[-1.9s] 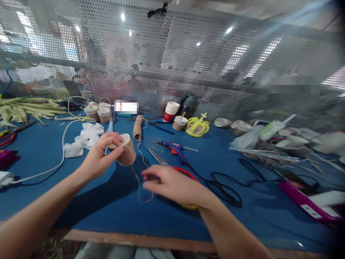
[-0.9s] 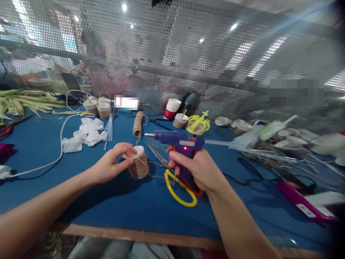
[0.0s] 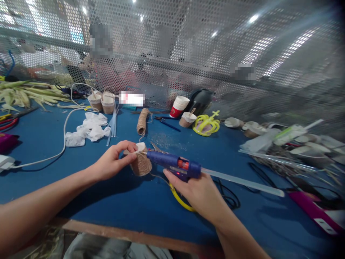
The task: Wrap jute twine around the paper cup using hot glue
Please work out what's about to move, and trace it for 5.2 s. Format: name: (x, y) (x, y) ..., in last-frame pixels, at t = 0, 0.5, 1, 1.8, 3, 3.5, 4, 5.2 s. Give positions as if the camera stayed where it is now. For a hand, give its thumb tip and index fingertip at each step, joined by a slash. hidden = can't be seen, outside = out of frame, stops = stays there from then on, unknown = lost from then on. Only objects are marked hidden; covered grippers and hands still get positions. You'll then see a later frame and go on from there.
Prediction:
blue hot glue gun: (177, 165) (177, 165) (179, 163) (175, 166) (180, 161) (180, 160) (180, 158) (182, 164)
right hand: (172, 176)/(160, 171) (172, 177)/(161, 172) (171, 174)/(163, 170) (167, 171)/(161, 175) (170, 167)/(177, 180) (170, 166)/(184, 183) (170, 165)/(181, 180) (171, 171)/(169, 178)

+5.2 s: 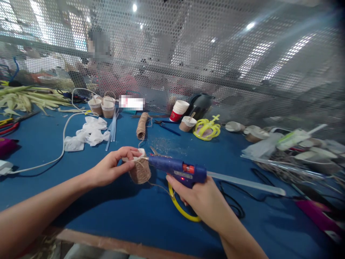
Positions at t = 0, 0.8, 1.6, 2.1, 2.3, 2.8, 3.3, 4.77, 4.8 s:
twine-wrapped paper cup: (140, 168) (140, 168) (132, 162) (131, 165) (130, 169) (133, 180) (135, 185) stops
blue hot glue gun: (181, 171) (179, 166) (184, 141) (183, 152) stops
loose jute twine strand: (156, 186) (155, 184) (152, 165) (149, 165) (142, 163) (149, 163) (149, 163) (142, 171) (142, 171)
left hand: (136, 161)/(135, 166) (136, 160)/(132, 166) (127, 154)/(123, 158) (128, 157)/(124, 161) (129, 160)/(125, 164) (134, 168)/(125, 173) (132, 172)/(125, 176) (138, 177)/(134, 177) (138, 177)/(133, 177)
right hand: (169, 177)/(168, 185) (168, 171)/(182, 189) (183, 142)/(182, 147) (140, 167)/(147, 162) (142, 165)/(143, 170) (152, 164)/(156, 170) (150, 165)/(153, 167) (143, 172)/(140, 175) (143, 172)/(139, 173)

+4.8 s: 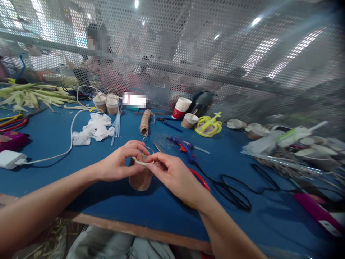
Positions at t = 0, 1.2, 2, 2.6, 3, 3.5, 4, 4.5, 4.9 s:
twine-wrapped paper cup: (140, 176) (139, 173) (138, 173) (143, 166) (143, 167) (142, 162) (143, 159) stops
blue hot glue gun: (185, 147) (185, 147) (185, 147) (186, 148) (186, 144) (190, 148) (179, 161) (176, 164) (177, 164)
loose jute twine strand: (148, 163) (149, 160) (148, 163) (160, 168) (161, 169) (161, 161) (156, 163) stops
left hand: (145, 168)/(140, 168) (141, 165)/(138, 163) (141, 160)/(137, 163) (141, 158)/(139, 161) (140, 159)/(138, 162) (140, 153)/(135, 156) stops
right hand: (149, 164)/(145, 165) (149, 162)/(145, 163) (152, 166)/(148, 155) (191, 142)/(192, 148) (184, 146)/(185, 146) (176, 158)/(175, 157) (167, 168)/(164, 167) stops

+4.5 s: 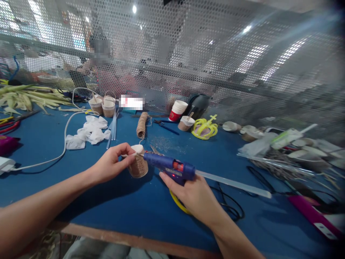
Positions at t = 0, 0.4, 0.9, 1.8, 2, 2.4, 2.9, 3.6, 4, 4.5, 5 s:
blue hot glue gun: (172, 168) (173, 167) (172, 169) (176, 164) (176, 163) stops
right hand: (164, 172)/(160, 171) (164, 172)/(160, 170) (165, 174)/(159, 174) (166, 168)/(161, 166) (168, 167)/(163, 168) (167, 167)/(162, 168) (166, 166)/(179, 183) (167, 166)/(163, 168) (167, 167)/(172, 180) (167, 168)/(165, 172) (166, 168)/(172, 180)

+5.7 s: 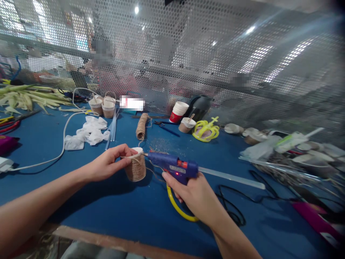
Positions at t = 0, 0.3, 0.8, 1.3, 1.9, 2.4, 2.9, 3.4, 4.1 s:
twine-wrapped paper cup: (136, 166) (136, 166) (136, 166) (136, 166) (136, 166) (138, 166) (137, 170) (137, 170) (134, 175)
blue hot glue gun: (176, 166) (175, 168) (173, 170) (172, 171) (176, 163) (187, 151) (186, 140) (176, 148) (179, 151)
loose jute twine strand: (153, 172) (153, 172) (152, 172) (152, 172) (152, 170) (153, 170) (157, 177) (154, 174) (150, 163)
right hand: (164, 172)/(165, 179) (163, 173)/(161, 175) (160, 176)/(166, 190) (159, 176)/(167, 191) (164, 169)/(175, 186) (178, 156)/(176, 160) (180, 144)/(179, 147) (175, 145)/(178, 150) (153, 160)/(156, 168)

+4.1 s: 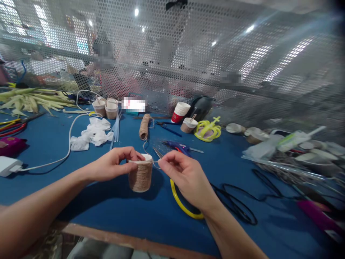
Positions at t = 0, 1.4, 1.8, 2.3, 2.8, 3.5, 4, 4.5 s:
twine-wrapped paper cup: (140, 174) (142, 203) (146, 192) (143, 187) (143, 185) (141, 184) (138, 174) (139, 174)
loose jute twine strand: (155, 163) (158, 169) (158, 167) (153, 166) (153, 166) (148, 172) (151, 169) (153, 173)
left hand: (139, 163)/(132, 167) (130, 178)/(129, 178) (132, 182)/(138, 173) (144, 179)/(138, 179) (142, 177)/(138, 175) (142, 176)/(140, 177) (139, 166)/(135, 168) (139, 167)/(135, 169)
right hand: (159, 160)/(161, 167) (158, 177)/(158, 180) (158, 173)/(158, 175) (151, 176)/(146, 171) (152, 173)/(151, 174) (147, 173)/(145, 175) (163, 162)/(160, 164) (166, 164)/(165, 169)

